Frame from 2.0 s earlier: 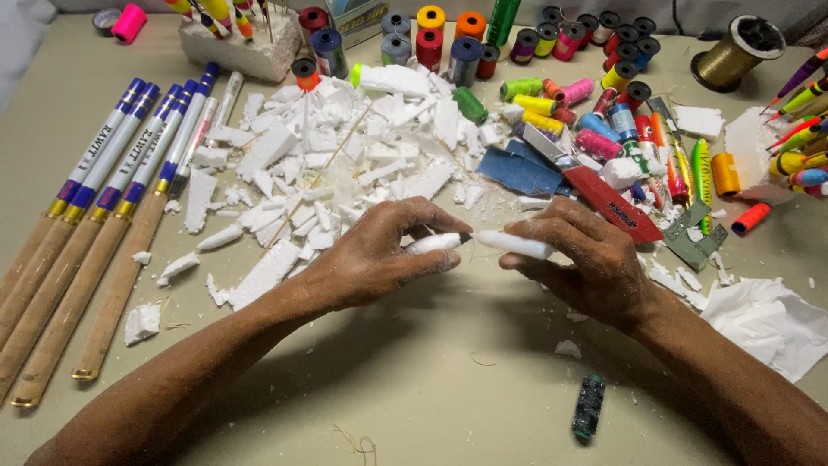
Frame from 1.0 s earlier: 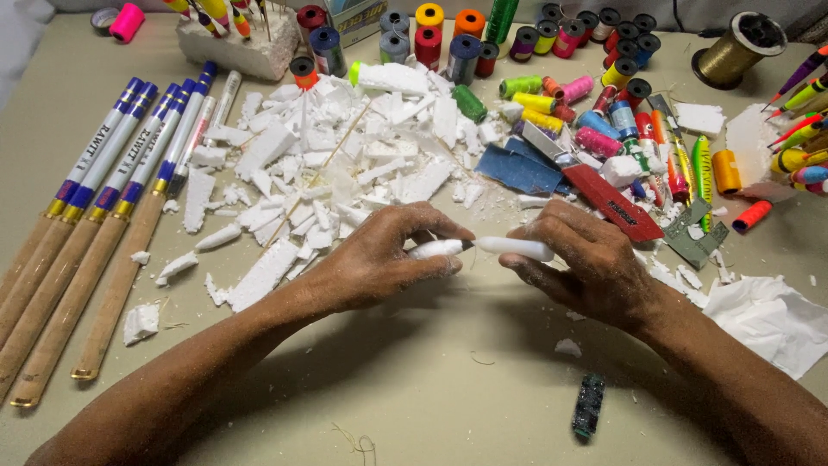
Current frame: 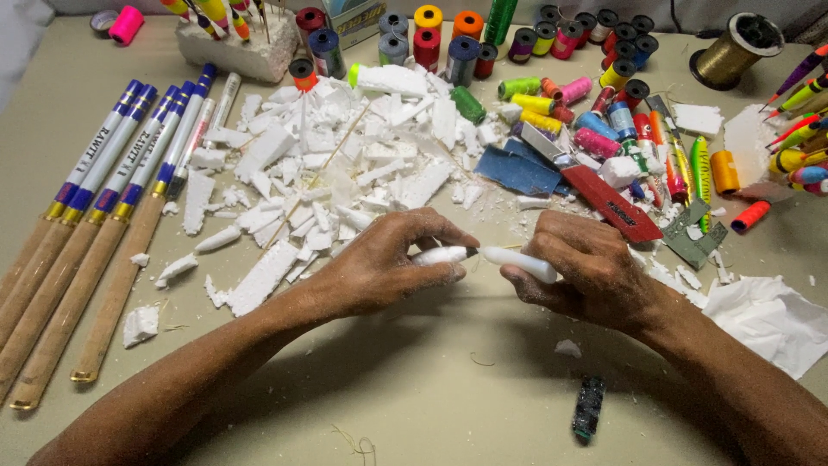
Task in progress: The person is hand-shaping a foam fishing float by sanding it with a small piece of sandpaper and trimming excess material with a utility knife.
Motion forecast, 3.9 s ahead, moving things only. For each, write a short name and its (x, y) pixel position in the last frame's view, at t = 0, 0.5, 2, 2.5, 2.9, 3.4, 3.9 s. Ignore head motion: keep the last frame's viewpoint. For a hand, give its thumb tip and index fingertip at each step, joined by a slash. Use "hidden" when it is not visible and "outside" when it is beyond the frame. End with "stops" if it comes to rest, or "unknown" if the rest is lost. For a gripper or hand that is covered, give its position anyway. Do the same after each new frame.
white foam float on a thin stick: (444, 255) (447, 260) (446, 257) (442, 244) (436, 225) (421, 222) (426, 228)
small white glue bottle: (520, 263) (523, 272) (523, 273) (531, 263) (517, 216) (469, 217) (463, 217)
red utility knife: (596, 194) (596, 194) (596, 194) (596, 194) (596, 194) (596, 194) (583, 161)
left hand: (463, 269)/(469, 240) (468, 272)/(474, 245) (467, 271)/(472, 244) (465, 255)/(468, 228) (456, 237)/(466, 211) (483, 224)/(473, 211) (473, 225)/(483, 209)
right hand: (507, 265)/(528, 264) (506, 270)/(529, 279) (505, 275)/(533, 279) (525, 268)/(532, 267) (536, 211)/(516, 202) (542, 208)/(532, 203) (570, 170)/(578, 133)

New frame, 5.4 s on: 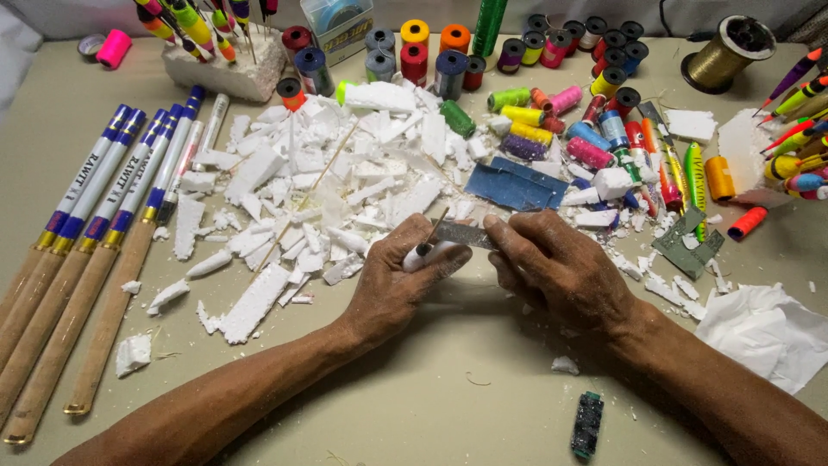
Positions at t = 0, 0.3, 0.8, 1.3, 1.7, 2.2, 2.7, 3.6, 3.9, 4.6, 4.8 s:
small white glue bottle: (442, 250) (444, 251) (445, 248) (447, 246) (459, 253) (463, 241) (506, 228) (511, 243) (505, 246) (498, 250) (497, 251)
red utility knife: (510, 243) (511, 245) (512, 242) (517, 240) (557, 201) (534, 219) stops
left hand: (460, 250)/(460, 248) (462, 251)/(457, 259) (464, 251)/(462, 254) (466, 251)/(463, 258) (470, 266)/(472, 247) (475, 251)/(477, 224) (442, 226)/(466, 195) (446, 239)/(442, 213) (447, 241)/(444, 214) (443, 247)/(443, 210) (444, 250)/(444, 212)
right hand: (498, 250)/(482, 222) (502, 245)/(485, 223) (502, 246)/(493, 225) (506, 242)/(498, 225) (538, 205)/(538, 177) (484, 272)/(487, 236) (501, 247)/(503, 222) (514, 249)/(506, 228) (506, 258)/(497, 232) (504, 268)/(494, 243) (506, 268)/(494, 246)

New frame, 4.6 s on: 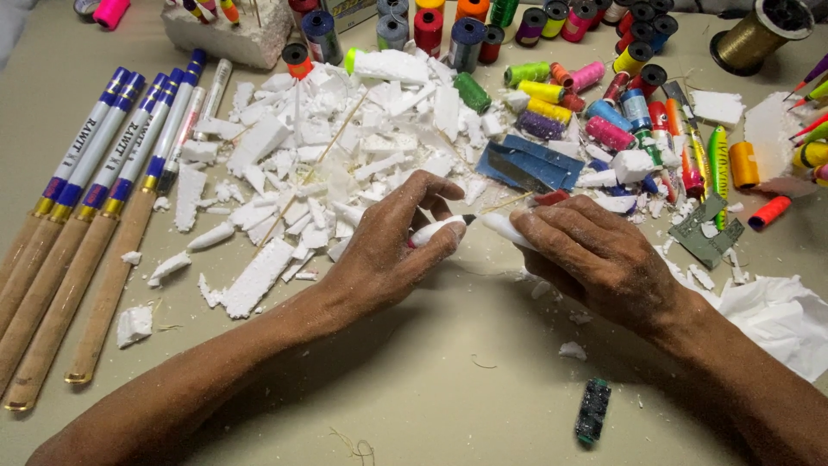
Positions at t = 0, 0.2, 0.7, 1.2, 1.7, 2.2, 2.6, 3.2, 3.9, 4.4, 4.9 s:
white foam float on a thin stick: (440, 230) (441, 231) (441, 233) (443, 234) (442, 231) (446, 236) stops
small white glue bottle: (512, 230) (511, 231) (508, 232) (509, 233) (514, 231) (515, 239) (517, 242) (520, 237) (523, 250) (526, 244) (533, 241)
left hand: (454, 225)/(455, 187) (456, 228)/(457, 189) (457, 232)/(459, 203) (459, 235)/(461, 203) (458, 231)/(460, 200) (463, 237)/(465, 206) (465, 241)/(467, 209) (463, 236)/(465, 206) (470, 248)/(473, 215) (470, 242)/(472, 209) (467, 242)/(469, 210)
right hand: (518, 249)/(509, 222) (520, 249)/(509, 226) (532, 253)/(519, 224) (531, 254)/(520, 227) (524, 248)/(515, 223) (523, 258)/(514, 229) (520, 255)/(512, 229) (525, 249)/(518, 223) (523, 254)/(517, 241) (529, 258)/(528, 232) (536, 253)/(537, 229)

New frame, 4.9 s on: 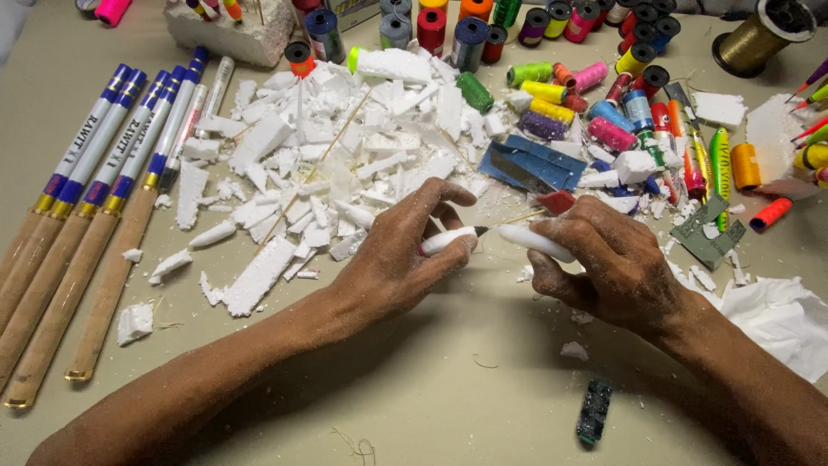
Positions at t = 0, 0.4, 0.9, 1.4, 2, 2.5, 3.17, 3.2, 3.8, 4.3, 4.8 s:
white foam float on a thin stick: (452, 239) (455, 244) (447, 230) (439, 219) (447, 230) (449, 240) (454, 244) stops
small white glue bottle: (534, 241) (529, 252) (588, 168) (589, 151) (542, 209) (534, 216) (533, 223) (533, 224) (539, 221) (534, 228) (536, 228)
left hand: (469, 241)/(471, 209) (473, 246)/(475, 214) (464, 232)/(468, 199) (458, 215)/(473, 198) (468, 231)/(474, 210) (469, 240)/(470, 217) (476, 242)/(472, 221) stops
right hand: (537, 252)/(539, 229) (526, 261)/(530, 242) (582, 180)/(586, 161) (586, 162)/(585, 137) (554, 205)/(531, 199) (527, 217)/(523, 226) (523, 215)/(520, 241) (522, 216)/(520, 242) (533, 215)/(532, 243) (527, 216)/(533, 258) (527, 215)/(533, 258)

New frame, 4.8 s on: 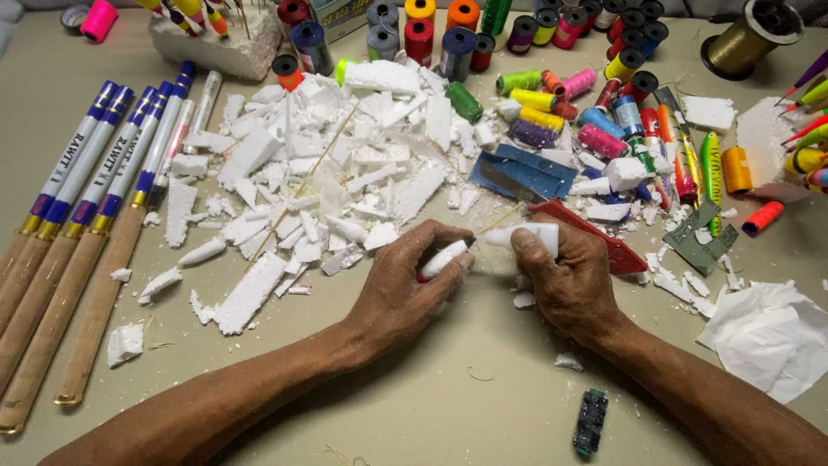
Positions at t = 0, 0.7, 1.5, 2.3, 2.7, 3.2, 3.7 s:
white foam float on a thin stick: (445, 258) (444, 259) (441, 256) (423, 239) (390, 225) (417, 250) (416, 242)
small white glue bottle: (527, 238) (525, 239) (547, 209) (461, 226) (427, 207) (458, 242) (455, 232)
thin metal needle: hidden hidden hidden hidden hidden (503, 165) (498, 215)
left hand: (468, 255)/(464, 236) (468, 255)/(464, 234) (466, 247)/(468, 227) (455, 223)/(456, 214) (416, 203)/(429, 197) (451, 237)/(466, 224) (448, 232)/(463, 224)
right hand: (517, 225)/(524, 267) (522, 231)/(521, 267) (551, 210)/(522, 232) (492, 252)/(480, 224) (455, 166)/(464, 160) (521, 163)/(518, 163) (510, 228)/(534, 205)

